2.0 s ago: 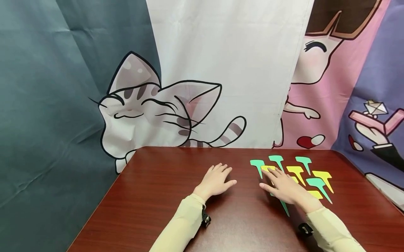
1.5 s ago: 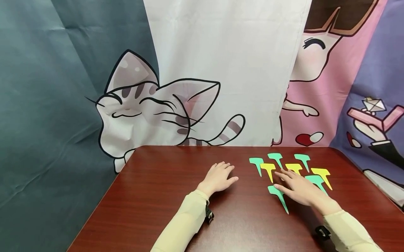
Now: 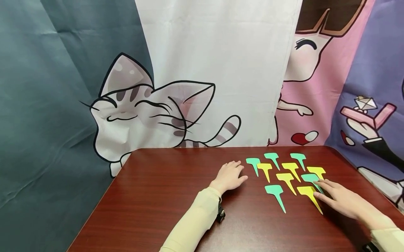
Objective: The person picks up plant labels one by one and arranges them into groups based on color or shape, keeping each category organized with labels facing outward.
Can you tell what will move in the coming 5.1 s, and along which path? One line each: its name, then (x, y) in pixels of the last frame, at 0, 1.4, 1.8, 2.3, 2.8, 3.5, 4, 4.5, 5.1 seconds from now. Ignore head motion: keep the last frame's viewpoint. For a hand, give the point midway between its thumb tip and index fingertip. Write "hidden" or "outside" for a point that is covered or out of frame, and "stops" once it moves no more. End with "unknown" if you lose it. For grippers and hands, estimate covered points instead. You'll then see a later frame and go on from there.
right hand: (315, 191) (335, 200) stops

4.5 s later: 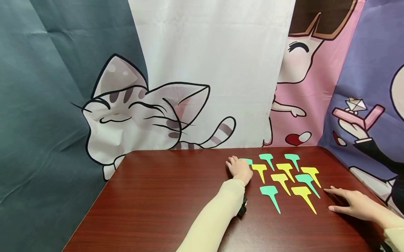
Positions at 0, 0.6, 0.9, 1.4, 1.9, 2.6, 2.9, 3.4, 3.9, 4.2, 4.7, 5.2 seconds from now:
green T-shaped plant label: (248, 162) (248, 164) (248, 162) (248, 163) (246, 163) (237, 161) (234, 160) (223, 160) (212, 160) (206, 161) (197, 162) (188, 162)
left hand: (246, 169) (243, 169) (244, 170) (244, 172) (243, 173) (233, 171) (229, 171) (219, 170) (207, 170) (202, 170) (192, 170) (183, 171)

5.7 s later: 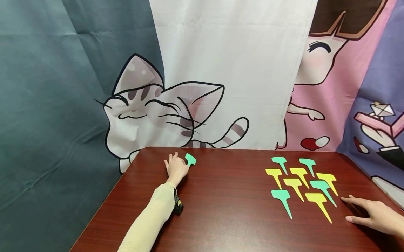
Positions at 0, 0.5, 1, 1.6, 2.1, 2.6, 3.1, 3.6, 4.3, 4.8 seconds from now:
green T-shaped plant label: (190, 160) (186, 161) (183, 162) stops
left hand: (185, 169) (180, 170) (178, 171) (176, 171) (176, 170) (175, 171) (174, 171) (176, 163) (180, 165) (181, 167)

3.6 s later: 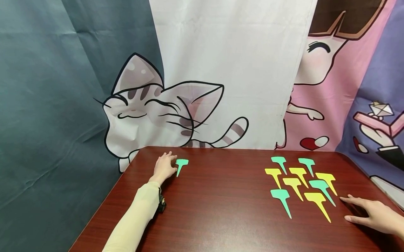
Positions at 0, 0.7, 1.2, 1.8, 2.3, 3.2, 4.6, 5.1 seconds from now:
right hand: (345, 210) (345, 210) (345, 211) (345, 210) (344, 211) (340, 205) (328, 198) (329, 198)

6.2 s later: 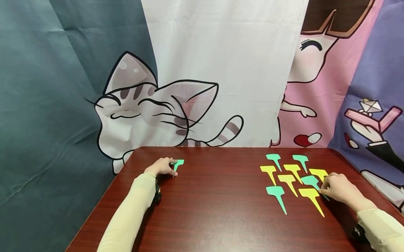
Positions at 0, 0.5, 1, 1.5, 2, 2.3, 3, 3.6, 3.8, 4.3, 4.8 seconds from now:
green T-shaped plant label: (312, 183) (312, 182) (312, 180) (313, 180) (313, 180) (311, 180) (301, 178) (284, 175) (279, 174) (265, 169) (255, 168)
right hand: (323, 193) (323, 194) (323, 193) (324, 193) (322, 193) (320, 194) (311, 191) (294, 187) (288, 186) (274, 181) (263, 178)

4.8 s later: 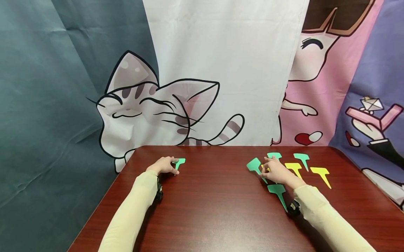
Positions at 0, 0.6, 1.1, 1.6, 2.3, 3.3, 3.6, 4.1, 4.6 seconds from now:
green T-shaped plant label: (256, 167) (244, 165) (231, 165) (218, 164) (209, 165) (198, 162) (196, 162) stops
right hand: (264, 177) (251, 175) (237, 175) (225, 174) (214, 175) (203, 172) (199, 172) (197, 172) (195, 170)

